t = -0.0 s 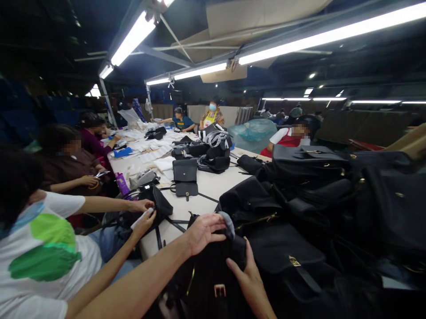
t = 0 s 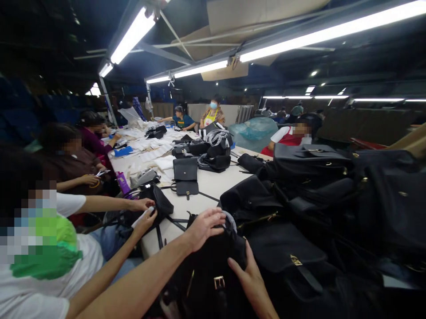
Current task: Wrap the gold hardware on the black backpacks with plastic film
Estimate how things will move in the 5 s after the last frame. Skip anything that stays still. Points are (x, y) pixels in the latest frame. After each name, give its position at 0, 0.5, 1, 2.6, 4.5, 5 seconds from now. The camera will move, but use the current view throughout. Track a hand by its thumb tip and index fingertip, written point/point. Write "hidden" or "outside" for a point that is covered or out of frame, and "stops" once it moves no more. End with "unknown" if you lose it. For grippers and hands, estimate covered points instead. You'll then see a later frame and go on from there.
black backpack with gold hardware: (210, 270) (210, 267) (213, 270) (212, 260) stops
small piece of clear plastic film: hidden hidden hidden hidden outside (207, 282)
left hand: (220, 218)/(223, 213) (221, 240)/(233, 240) (186, 247)/(191, 254) unknown
right hand: (231, 257)/(244, 239) (230, 254)/(244, 241) (239, 250)/(249, 242) outside outside (203, 272)/(208, 285)

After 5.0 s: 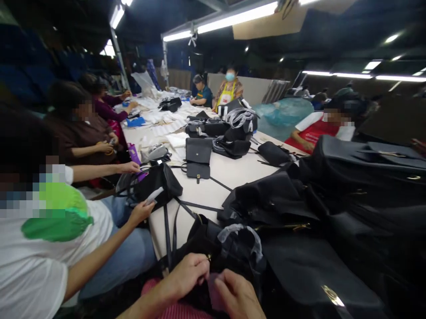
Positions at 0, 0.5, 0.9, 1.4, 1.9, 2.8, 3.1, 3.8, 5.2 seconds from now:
small piece of clear plastic film: (215, 289) (201, 273) (202, 272) (201, 270) (204, 275) (200, 276) (199, 276) (199, 277) (202, 266)
left hand: (210, 265)/(208, 280) (197, 267)/(199, 267) (201, 272)/(200, 267) (199, 273)/(198, 271) (195, 272)/(195, 274) (201, 289)/(201, 279) (201, 274)/(200, 278) (204, 269)/(196, 274) (199, 267)/(199, 276)
right hand: (211, 276)/(215, 292) (198, 264)/(197, 277) (201, 268)/(197, 270) (201, 267)/(194, 271) (205, 277)/(202, 269) (203, 267)/(200, 272) (204, 264)/(201, 273) (204, 262)/(200, 272) (206, 258)/(208, 276)

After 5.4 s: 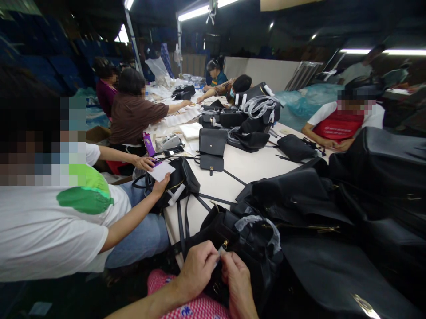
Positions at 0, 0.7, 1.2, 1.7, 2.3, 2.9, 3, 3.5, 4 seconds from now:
small piece of clear plastic film: (219, 255) (217, 259) (218, 260) (219, 256) (213, 261) (211, 263) stops
left hand: (217, 255)/(216, 262) (217, 252)/(215, 257) (221, 249)/(219, 252) (224, 248)/(220, 250) (216, 256)/(213, 258) (212, 259)/(210, 260) (213, 257)/(211, 259) stops
right hand: (222, 248)/(223, 263) (221, 248)/(221, 258) (224, 247)/(223, 257) (226, 247)/(222, 248) (222, 254)/(220, 246) (220, 248)/(213, 252) (220, 249)/(213, 251) (216, 254)/(214, 260) (215, 254)/(211, 256)

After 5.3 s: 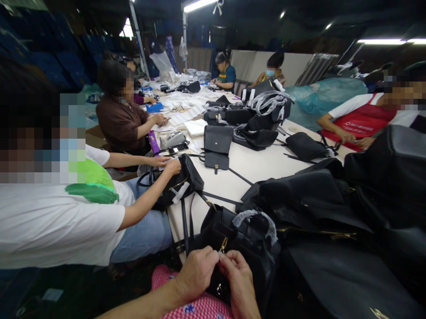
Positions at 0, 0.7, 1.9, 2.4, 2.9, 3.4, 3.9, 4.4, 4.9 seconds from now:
small piece of clear plastic film: (220, 257) (216, 264) (221, 247) (224, 247) (221, 246) (218, 252) (217, 253) (212, 260) (211, 260)
left hand: (214, 259)/(216, 268) (215, 243)/(215, 258) (227, 248)/(226, 245) (231, 246)/(228, 243) (227, 248)/(222, 254) (216, 254)/(218, 263) (215, 254)/(220, 256) (218, 254)/(215, 257) (218, 254)/(214, 255)

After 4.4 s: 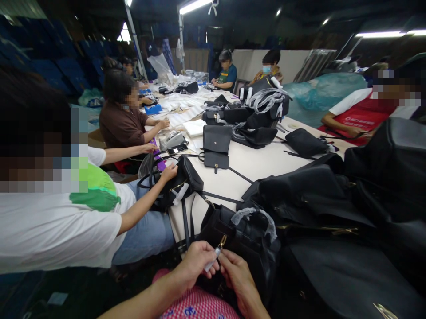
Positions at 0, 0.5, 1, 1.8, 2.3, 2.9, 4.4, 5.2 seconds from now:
small piece of clear plastic film: (212, 260) (212, 260) (211, 260) (213, 263) (212, 275) (217, 262) (211, 261) (211, 249)
left hand: (218, 253)/(216, 256) (218, 253)/(215, 255) (219, 256)/(214, 257) (218, 260)/(214, 265) (214, 251)/(212, 256) (215, 264)/(220, 271) (210, 249)/(211, 252) (210, 242)/(209, 246)
right hand: (217, 249)/(216, 262) (217, 252)/(220, 256) (229, 256)/(227, 263) (220, 260)/(217, 270) (218, 257)/(216, 263) (219, 257)/(221, 268) (216, 248)/(216, 258) (215, 240)/(211, 243)

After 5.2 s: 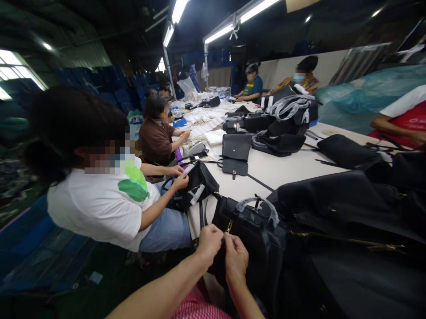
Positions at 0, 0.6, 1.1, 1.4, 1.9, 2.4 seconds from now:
left hand: (223, 235)/(221, 237) (232, 243)/(226, 252) (212, 239)/(219, 232) (219, 233)/(222, 238) (219, 247)/(219, 250) (232, 237)/(230, 240)

